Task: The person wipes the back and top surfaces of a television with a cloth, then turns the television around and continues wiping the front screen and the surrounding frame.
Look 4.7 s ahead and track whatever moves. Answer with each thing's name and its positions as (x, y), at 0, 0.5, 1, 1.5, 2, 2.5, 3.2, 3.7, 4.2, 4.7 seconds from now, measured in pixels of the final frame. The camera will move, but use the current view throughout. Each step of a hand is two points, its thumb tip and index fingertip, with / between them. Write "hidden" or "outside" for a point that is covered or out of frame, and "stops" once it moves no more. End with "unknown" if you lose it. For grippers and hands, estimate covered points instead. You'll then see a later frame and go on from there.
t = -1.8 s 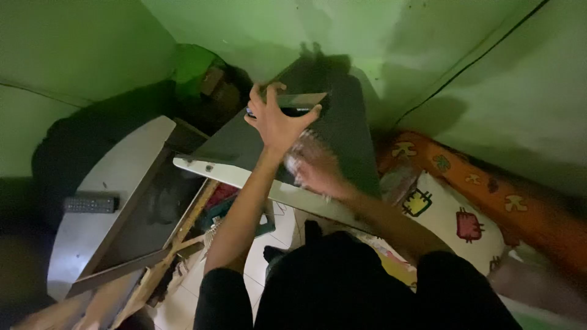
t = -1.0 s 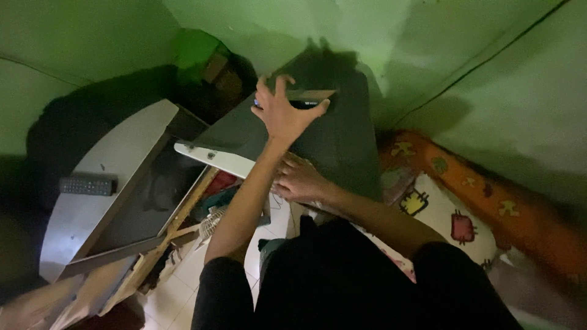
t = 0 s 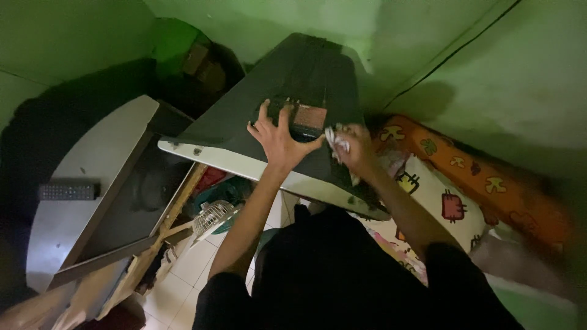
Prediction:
striped cloth: (338, 144) (338, 130) (378, 162) (370, 108) (363, 131) (398, 122) (312, 164) (221, 196) (227, 156) (243, 43)
black set-top box with red label: (293, 119) (299, 125) (302, 128) (303, 129) (299, 120) stops
left hand: (323, 136)/(288, 104) (325, 145)/(294, 111) (324, 153)/(297, 114) (325, 154)/(295, 121) (322, 156)/(291, 122) (308, 153)/(281, 126) (256, 175)/(249, 162) (213, 192)/(205, 175) (177, 165)/(189, 152) (190, 112)/(177, 113)
right hand: (337, 146)/(336, 133) (336, 143)/(336, 130) (375, 164)/(377, 157) (370, 97)/(373, 93) (363, 133)/(369, 126) (420, 95)/(405, 100) (330, 140)/(332, 133) (232, 189)/(231, 169) (240, 156)/(236, 134) (239, 21)/(239, 18)

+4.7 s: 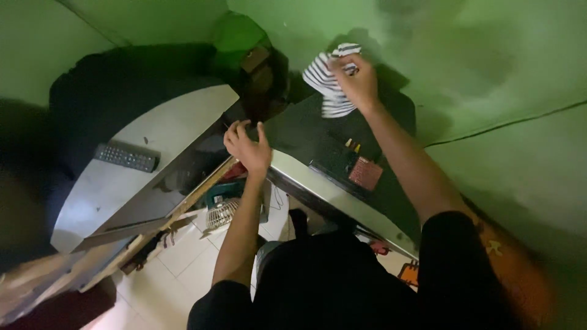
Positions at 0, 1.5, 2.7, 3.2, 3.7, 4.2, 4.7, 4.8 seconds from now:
striped cloth: (331, 82) (345, 88) (298, 134) (328, 81) (268, 117) (320, 91) (305, 92) (331, 81)
left hand: (260, 125)/(248, 122) (248, 125)/(244, 122) stops
right hand: (336, 64)/(336, 62) (322, 102)/(320, 96) (312, 152)/(299, 133) (325, 93)/(324, 75) (276, 123)/(268, 109) (290, 102)/(297, 100) (290, 101)/(293, 86) (312, 88)/(318, 73)

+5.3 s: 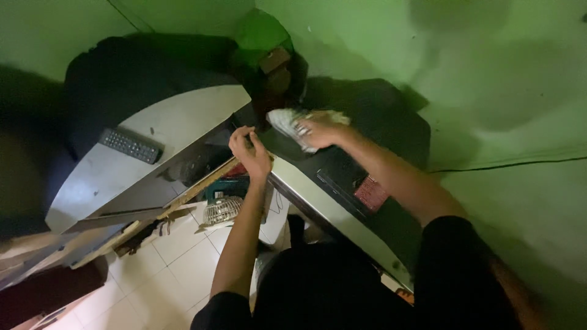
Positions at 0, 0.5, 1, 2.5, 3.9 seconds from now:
striped cloth: (298, 126) (347, 94) (310, 116) (429, 208) (420, 168)
left hand: (254, 133)/(252, 130) (252, 138)/(253, 132) (252, 140)/(257, 133) (273, 134)/(268, 127) (351, 182)/(353, 166)
right hand: (300, 140)/(299, 120) (348, 111)/(350, 91) (326, 112)/(322, 93) (465, 208)/(452, 194) (431, 160)/(434, 158)

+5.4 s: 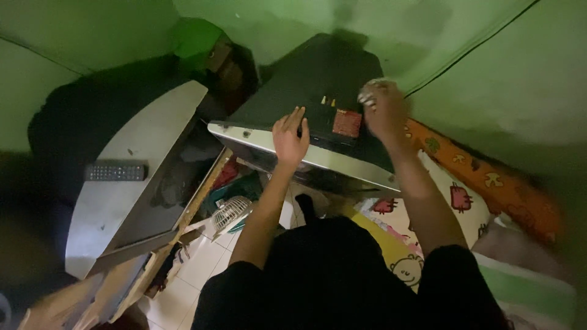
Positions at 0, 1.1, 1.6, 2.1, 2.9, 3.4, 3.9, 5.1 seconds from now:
striped cloth: (371, 93) (336, 103) (320, 115) (314, 85) (363, 102) (331, 83) (309, 96) (328, 112)
left hand: (304, 119)/(302, 107) (313, 122)/(301, 105) (298, 118)/(286, 100) (304, 119)/(284, 93) (312, 121)/(295, 96) (313, 122)/(295, 96) (311, 126)/(286, 90) (304, 123)/(308, 109)
right hand: (364, 102)/(361, 91) (337, 121)/(337, 104) (315, 135)/(313, 119) (308, 87)/(307, 75) (355, 118)/(361, 102) (318, 107)/(318, 87) (304, 117)/(303, 99) (311, 135)/(312, 122)

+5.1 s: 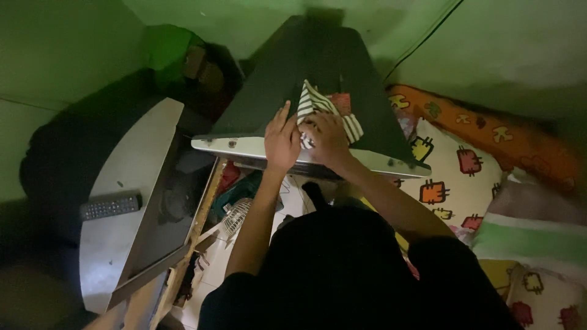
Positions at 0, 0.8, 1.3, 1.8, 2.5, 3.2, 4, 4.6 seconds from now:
striped cloth: (319, 112) (353, 148) (347, 99) (306, 96) (297, 97) (295, 104) (311, 117) (364, 46)
left hand: (296, 127)/(298, 112) (303, 126)/(299, 112) (306, 126)/(299, 108) (304, 126)/(300, 98) (299, 97)/(287, 77) (297, 102)/(287, 90) (294, 108)/(307, 109) (325, 113)/(291, 87)
right hand: (306, 138)/(304, 125) (350, 139)/(359, 125) (324, 118)/(325, 98) (300, 105)/(307, 87) (318, 96)/(320, 74) (314, 110)/(317, 82) (311, 141)/(309, 102) (366, 56)/(372, 27)

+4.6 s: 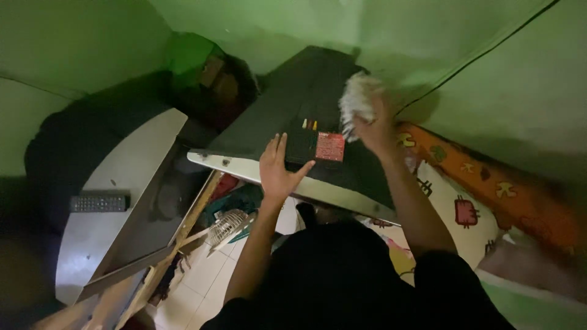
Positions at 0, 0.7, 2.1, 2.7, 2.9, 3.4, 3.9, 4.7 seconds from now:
striped cloth: (358, 104) (318, 119) (303, 115) (307, 105) (293, 116) (331, 128) stops
left hand: (313, 162)/(283, 133) (312, 164)/(284, 135) (313, 165)/(283, 136) (314, 163)/(284, 134) (313, 164)/(283, 134) (311, 164)/(280, 134) (315, 163)/(304, 144) (312, 153)/(313, 148)
right hand: (359, 113)/(367, 89) (331, 132)/(319, 122) (309, 100)/(313, 90) (316, 96)/(320, 86) (299, 118)/(297, 107) (327, 150)/(329, 138) (326, 143)/(322, 130) (325, 147)/(323, 130)

